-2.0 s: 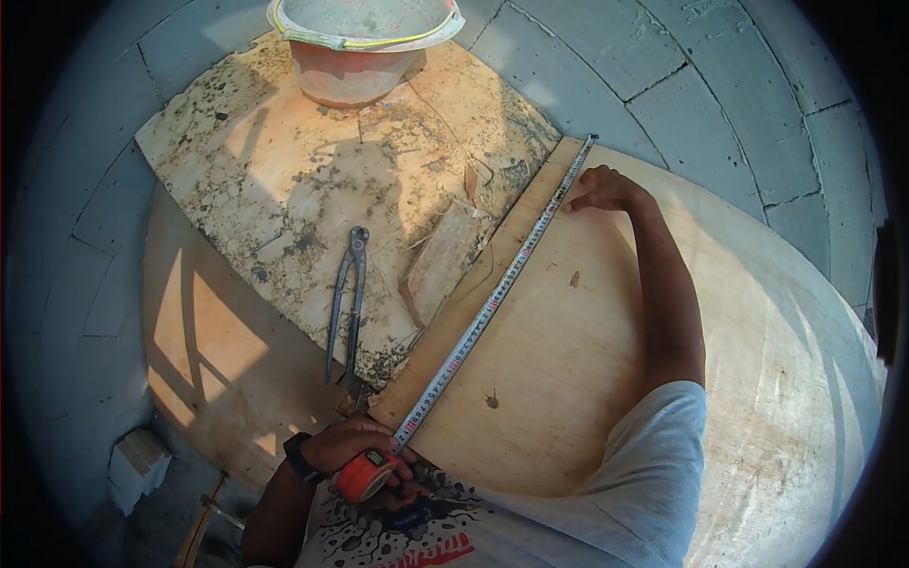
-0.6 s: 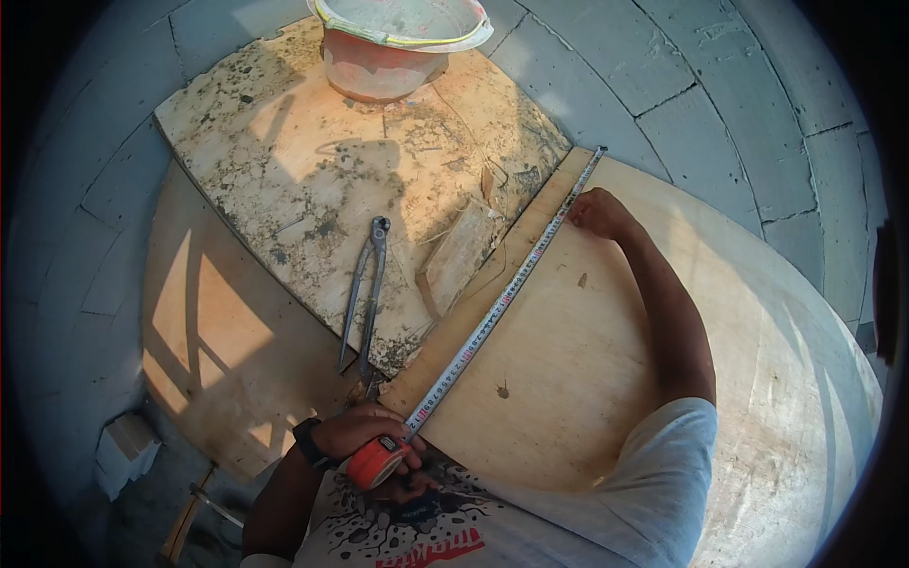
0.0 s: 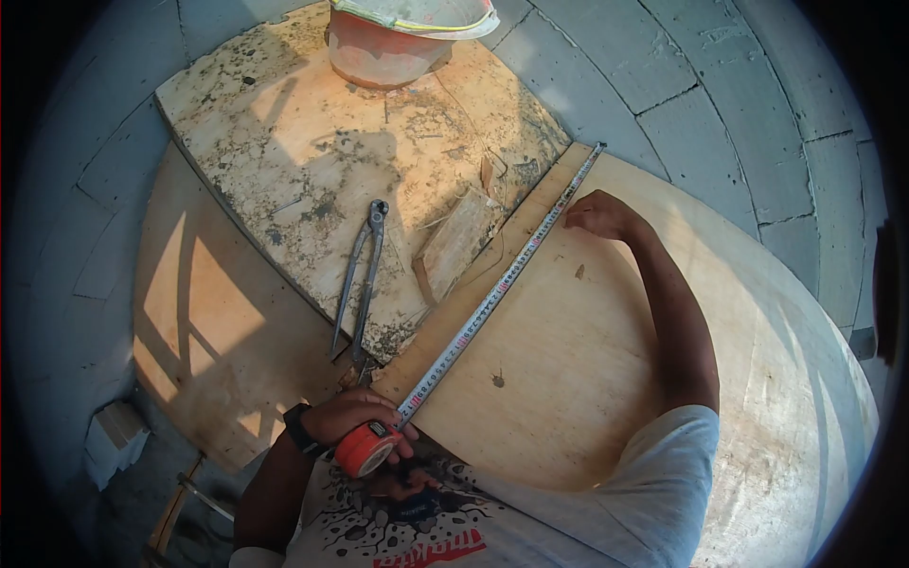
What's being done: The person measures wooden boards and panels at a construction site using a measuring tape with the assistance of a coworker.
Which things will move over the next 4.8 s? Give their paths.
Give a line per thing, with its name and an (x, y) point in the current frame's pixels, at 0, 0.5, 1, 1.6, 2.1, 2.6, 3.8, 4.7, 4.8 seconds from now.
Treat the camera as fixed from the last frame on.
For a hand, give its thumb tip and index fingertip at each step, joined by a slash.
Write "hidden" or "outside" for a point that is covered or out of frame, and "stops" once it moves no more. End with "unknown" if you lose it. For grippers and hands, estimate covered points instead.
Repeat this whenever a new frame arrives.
right hand: (568, 231)/(566, 226) (559, 253)/(567, 223) (555, 263)/(569, 232) (557, 265)/(569, 232) (559, 259)/(575, 237) (552, 261)/(550, 261) (511, 322)/(554, 283) (516, 307)/(542, 281) (511, 315)/(520, 304)

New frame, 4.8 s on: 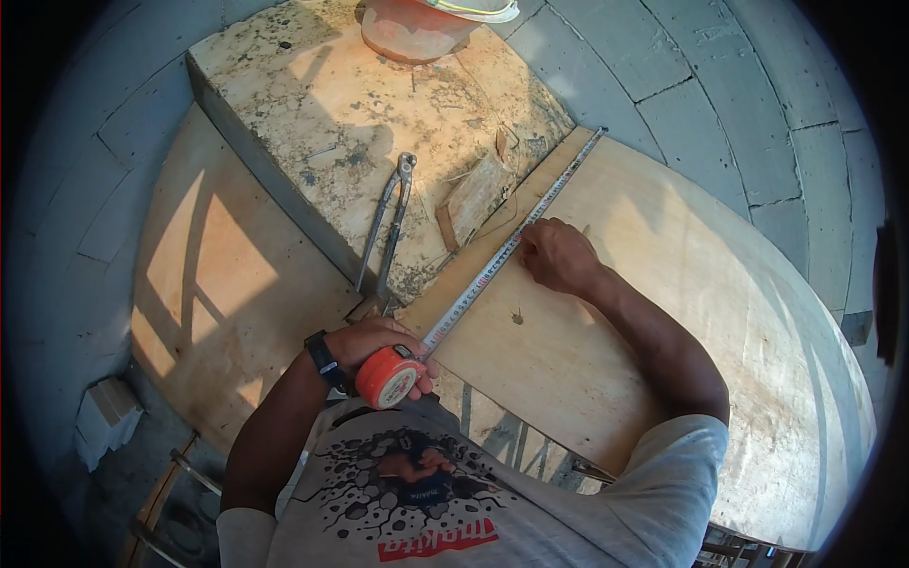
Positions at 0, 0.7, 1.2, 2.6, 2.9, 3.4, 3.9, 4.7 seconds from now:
right hand: (528, 258)/(536, 249) (518, 281)/(532, 273) (494, 323)/(521, 276) (498, 314)/(530, 292) (493, 308)/(527, 303) (487, 312)/(523, 264) (493, 315)/(528, 272) (501, 311)/(528, 271)

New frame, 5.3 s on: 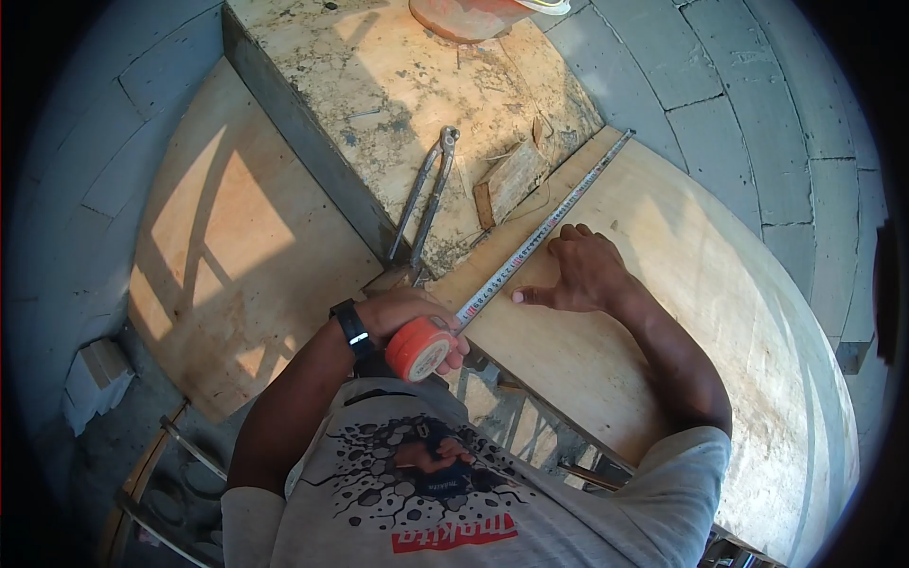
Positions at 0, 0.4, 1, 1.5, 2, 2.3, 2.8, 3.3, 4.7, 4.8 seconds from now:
orange tape measure: (418, 348) (419, 349) (419, 348) (421, 349) (421, 348) (421, 349) (419, 348) (421, 382) (239, 442) (243, 443)
left hand: (454, 322)/(463, 345) (454, 322)/(463, 345) (454, 322)/(463, 346) (456, 322)/(462, 346) (456, 323)/(462, 347) (460, 322)/(466, 348) (458, 321)/(464, 346) (442, 339)/(450, 364) (219, 407)/(239, 411) (227, 407)/(247, 413)
right hand: (521, 304)/(559, 249) (515, 306)/(562, 256) (515, 310)/(562, 257) (521, 307)/(543, 291) (518, 304)/(519, 304) (523, 313)/(522, 309) (521, 314)/(522, 311) (558, 268)/(552, 220) (327, 422)/(334, 417) (340, 405)/(351, 400)

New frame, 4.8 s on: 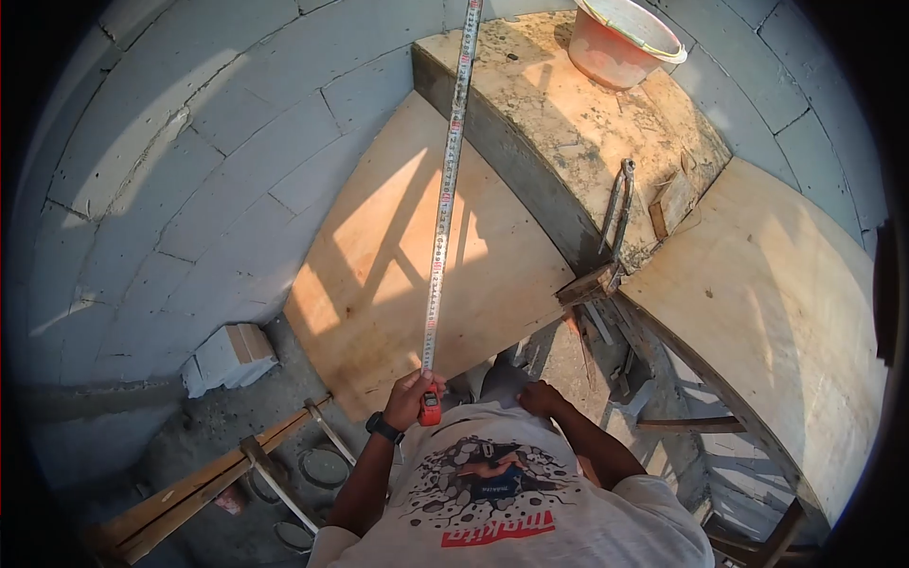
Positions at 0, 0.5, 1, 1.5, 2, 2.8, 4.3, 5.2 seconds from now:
orange tape measure: (430, 408) (436, 398) (423, 394) (421, 410) (427, 416) (458, 452) (465, 522) (478, 527)
left hand: (427, 371)/(441, 382) (441, 363)/(453, 376) (427, 358)/(437, 371) (429, 373)/(439, 388) (429, 382)/(440, 392) (461, 427)/(466, 440) (460, 491)/(472, 505) (465, 497)/(483, 510)
right hand: (515, 399)/(523, 398) (505, 417)/(511, 416) (500, 418)/(502, 424) (468, 337)/(445, 352) (514, 375)/(509, 383) (473, 426)/(462, 423) (464, 387)/(454, 393) (451, 396)/(443, 405)

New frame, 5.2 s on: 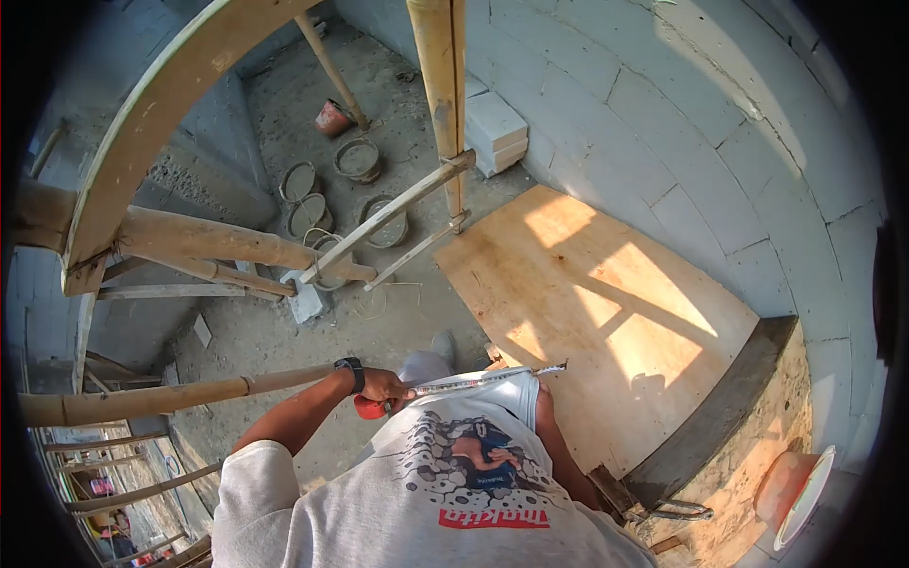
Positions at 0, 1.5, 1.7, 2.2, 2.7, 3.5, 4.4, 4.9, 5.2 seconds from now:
orange tape measure: (374, 406) (555, 481) (585, 542) (577, 540) (641, 495) (640, 511) (666, 520) (620, 517) (651, 479)
left hand: (415, 395)/(393, 411) (573, 494)/(547, 488) (561, 512)/(549, 506) (558, 552)/(544, 539) (601, 485)/(597, 476) (606, 528)/(608, 519) (630, 526)/(633, 520) (595, 550)/(593, 543) (621, 506)/(621, 501)
right hand: (526, 380)/(517, 372) (585, 529)/(579, 526) outside outside unknown

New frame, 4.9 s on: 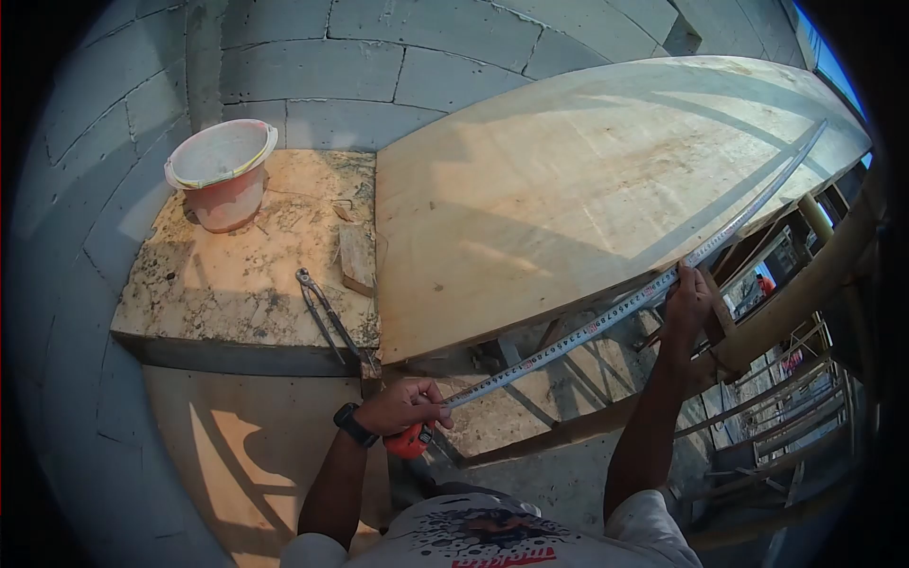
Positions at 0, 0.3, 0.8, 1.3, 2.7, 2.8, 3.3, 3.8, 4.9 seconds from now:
orange tape measure: (409, 440) (360, 454) (359, 450) (342, 446) (480, 340) (479, 352) (454, 354) (464, 341) (544, 306)
left hand: (443, 410)/(438, 410) (393, 428)/(388, 426) (369, 421)/(363, 421) (341, 424)/(335, 421) (514, 302)/(512, 313) (510, 320)/(508, 328) (466, 335)/(464, 342) (477, 329)/(475, 337) (589, 257)/(583, 269)
right hand: (687, 261)/(676, 273) (707, 243)/(698, 255) (703, 236)/(693, 248) (751, 210)/(739, 218) (758, 162)/(755, 160) (767, 163)/(764, 161) (783, 166)/(782, 171) (792, 156)/(792, 161) (775, 174)/(773, 177)

